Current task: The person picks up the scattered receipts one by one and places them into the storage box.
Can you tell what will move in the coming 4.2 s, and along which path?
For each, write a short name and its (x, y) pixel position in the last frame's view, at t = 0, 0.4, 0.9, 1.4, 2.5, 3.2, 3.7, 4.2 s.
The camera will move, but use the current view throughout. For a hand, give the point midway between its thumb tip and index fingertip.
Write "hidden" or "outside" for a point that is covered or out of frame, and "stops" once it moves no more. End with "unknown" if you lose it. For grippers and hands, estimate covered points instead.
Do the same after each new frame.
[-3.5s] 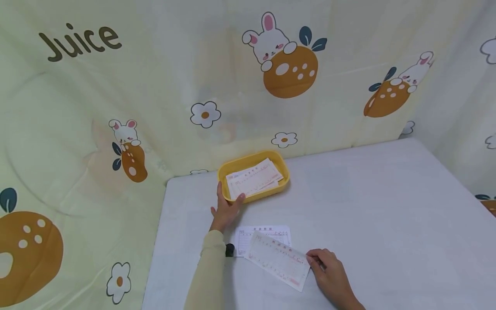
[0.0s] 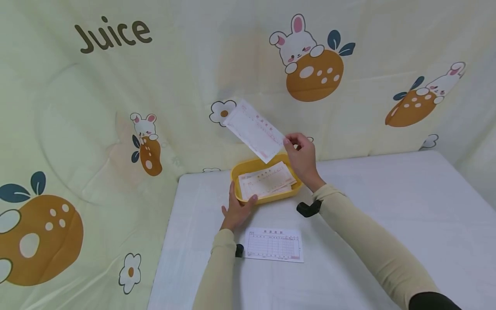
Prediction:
white receipt with red print: (254, 131) (267, 165) (267, 183) stops
white receipt with purple grid: (274, 245) (274, 245) (274, 245) (274, 245) (274, 245) (290, 250) (294, 254) (295, 253)
right hand: (291, 141) (293, 153) (298, 155) (303, 162) (304, 227) (314, 239) stops

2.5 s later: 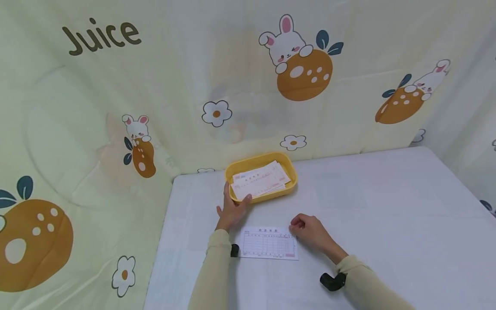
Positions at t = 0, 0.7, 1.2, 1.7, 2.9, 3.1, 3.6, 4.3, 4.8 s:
white receipt with purple grid: (269, 243) (276, 248) (275, 247) (274, 245) (274, 212) (271, 204) (264, 181) (257, 159) (256, 148)
right hand: (297, 224) (307, 236) (308, 237) (309, 235) (309, 214) (306, 206) (299, 185) (292, 161) (290, 148)

